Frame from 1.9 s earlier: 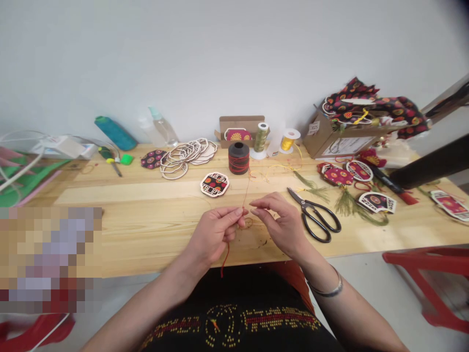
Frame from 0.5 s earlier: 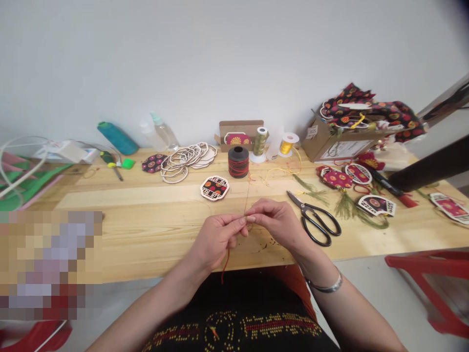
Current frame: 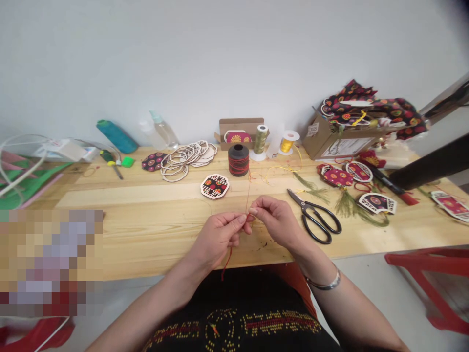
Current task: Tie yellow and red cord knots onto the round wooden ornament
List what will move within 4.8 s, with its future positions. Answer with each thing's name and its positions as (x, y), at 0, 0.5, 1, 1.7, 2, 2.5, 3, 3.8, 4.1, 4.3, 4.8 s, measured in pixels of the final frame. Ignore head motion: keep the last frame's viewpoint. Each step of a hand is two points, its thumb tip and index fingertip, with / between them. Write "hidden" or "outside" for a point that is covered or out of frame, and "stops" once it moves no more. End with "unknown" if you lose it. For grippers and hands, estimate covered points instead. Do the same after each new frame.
short red cord: (231, 251) (229, 249) (251, 212) (265, 209) (249, 220) (238, 239) (235, 242) (233, 244) (227, 245) (225, 246) (225, 248)
thin red-orange thread: (248, 197) (248, 194) (245, 197) (248, 196) (247, 199) (246, 194) (244, 192) (242, 190) (241, 190) (244, 183) (245, 196)
left hand: (250, 216)/(252, 226) (249, 214)/(252, 217) (248, 218)/(255, 218) (249, 221)/(258, 234) (249, 224)/(247, 234) (242, 216)/(242, 222) (241, 215)/(242, 218) (239, 212)/(240, 214) stops
right hand: (250, 209)/(252, 217) (253, 206)/(248, 209) (262, 200)/(265, 204) (263, 189)/(263, 196) (251, 234)/(244, 237) (241, 260)/(242, 266) (234, 287)/(233, 292) (234, 285)/(235, 291) (251, 226)/(242, 227) (250, 207)/(223, 190) (253, 187)/(249, 193)

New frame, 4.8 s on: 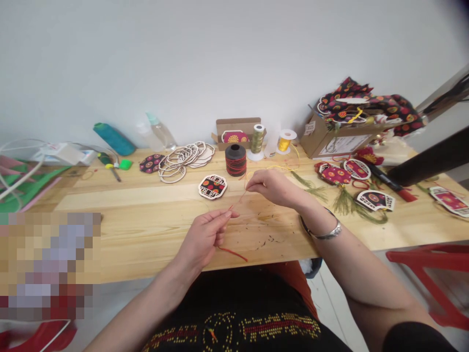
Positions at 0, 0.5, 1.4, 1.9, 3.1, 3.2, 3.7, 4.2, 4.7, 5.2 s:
short red cord: (222, 248) (224, 248) (225, 251) (224, 248) (224, 244) (224, 244) (226, 243) (225, 242) (225, 242) (219, 238)
black-handled scissors: (311, 217) (311, 217) (311, 217) (314, 208) (303, 230) (292, 234) (275, 234) (272, 231) (274, 230) (289, 251)
thin red-orange thread: (242, 196) (240, 205) (251, 186) (253, 194) (253, 192) (253, 192) (252, 193) (252, 193) (252, 192) (248, 201)
left hand: (233, 211)/(237, 216) (239, 214)/(242, 217) (237, 210)/(242, 216) (239, 214)/(239, 218) (238, 209)/(240, 212) (238, 210)/(240, 212) (242, 214)/(247, 213) (241, 214)/(246, 215) (239, 211)/(242, 212) (229, 202)/(230, 206)
right hand: (250, 187)/(246, 192) (245, 195)/(230, 188) (244, 207)/(240, 214) (285, 202)/(283, 195) (288, 243)/(287, 226) (280, 249)/(282, 240) (261, 243)/(275, 244) (264, 240)/(267, 243) (266, 237)/(267, 242) (289, 262)/(297, 252)

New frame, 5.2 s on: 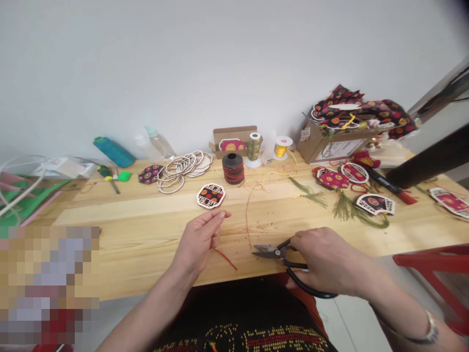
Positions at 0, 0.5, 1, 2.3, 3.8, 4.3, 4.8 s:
short red cord: (217, 250) (217, 253) (227, 260) (220, 256) (232, 248) stops
black-handled scissors: (289, 261) (310, 223) (316, 223) stops
thin red-orange thread: (247, 210) (247, 210) (247, 210) (247, 210) (247, 210) (245, 194) (244, 192)
left hand: (227, 212)/(228, 215) (204, 203)/(233, 214) (216, 211)/(247, 233) (234, 227)/(238, 228) (240, 213)/(243, 215) stops
right hand: (290, 273)/(298, 261) (313, 228)/(314, 222) (240, 229)/(235, 222) (254, 215)/(250, 221) (243, 213)/(242, 219) (243, 214)/(244, 220) (241, 214)/(243, 202)

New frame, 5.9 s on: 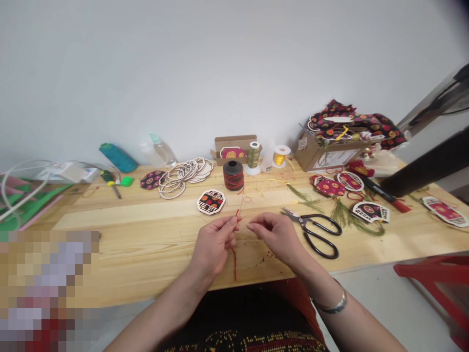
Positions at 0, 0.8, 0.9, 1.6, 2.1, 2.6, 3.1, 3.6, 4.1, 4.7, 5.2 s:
short red cord: (234, 251) (236, 255) (236, 255) (233, 252) (250, 214) (241, 248) (247, 247) (249, 242) (240, 237) (222, 247) (215, 259)
thin red-orange thread: (243, 200) (243, 203) (243, 203) (242, 201) (241, 202) (238, 208) (244, 201) (245, 193) (244, 190) (239, 199) (238, 204)
left hand: (240, 217)/(242, 219) (246, 222)/(247, 225) (246, 222)/(247, 224) (247, 222)/(250, 224) (233, 217)/(232, 208) (248, 232)/(246, 237) (249, 217)/(250, 220) (254, 206)/(254, 213) (248, 201)/(249, 207) (242, 208)/(243, 212) (234, 221)/(235, 228)
right hand: (248, 224)/(248, 230) (247, 215)/(246, 220) (249, 213)/(247, 217) (244, 215)/(247, 221) (256, 189)/(258, 195) (247, 262)/(243, 272) (255, 266)/(253, 277) (258, 263)/(258, 273) (267, 250)/(257, 252) (244, 205)/(232, 205) (281, 194)/(279, 199)

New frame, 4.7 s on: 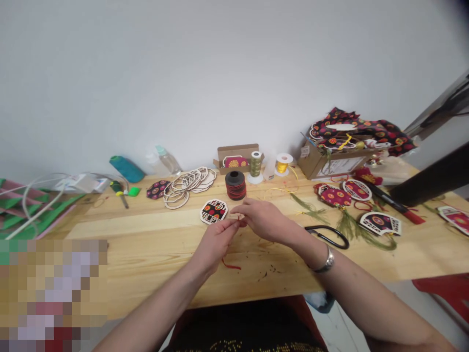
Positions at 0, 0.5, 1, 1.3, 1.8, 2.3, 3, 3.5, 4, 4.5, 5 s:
short red cord: (224, 261) (217, 274) (223, 283) (224, 283) (223, 281) (225, 276) (229, 277) (224, 278) (222, 275) stops
black-handled scissors: (322, 239) (322, 239) (322, 239) (322, 239) (322, 239) (322, 239) (322, 239) (322, 239) (314, 239) (303, 246) (271, 258)
thin red-orange thread: (242, 210) (241, 216) (239, 221) (237, 220) (239, 220) (240, 217) (245, 217) (245, 216) (241, 216) stops
left hand: (244, 221)/(246, 225) (236, 235)/(238, 240) (235, 243)/(239, 245) (233, 245)/(239, 246) (233, 245)/(240, 248) (240, 244)/(248, 251) (238, 240)/(234, 256) (240, 242)/(243, 245) (235, 240)/(238, 238) stops
right hand: (247, 217)/(234, 217) (284, 206)/(282, 211) (262, 258)/(262, 265) (305, 233)/(300, 223) (273, 239)/(268, 242) (233, 242)/(232, 241) (239, 236)/(243, 242) (250, 230)/(247, 236) (322, 246)/(315, 234) (303, 256)/(303, 244) (258, 262)/(273, 277)

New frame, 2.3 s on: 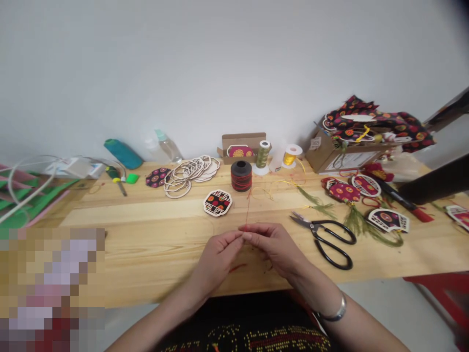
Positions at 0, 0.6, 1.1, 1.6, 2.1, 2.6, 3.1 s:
black-handled scissors: (325, 237) (325, 237) (325, 237) (321, 232) (312, 239) (284, 253) (280, 251)
left hand: (247, 236)/(254, 243) (246, 232)/(241, 247) (247, 233)/(249, 237) (241, 231)/(243, 230) (239, 228)/(242, 227) (240, 232)/(246, 229) (241, 233)/(247, 229)
right hand: (241, 235)/(239, 233) (246, 228)/(250, 234) (257, 222)/(253, 227) (328, 239)/(321, 228) (310, 250)/(310, 237) (270, 256)/(282, 270) (263, 253)/(276, 268)

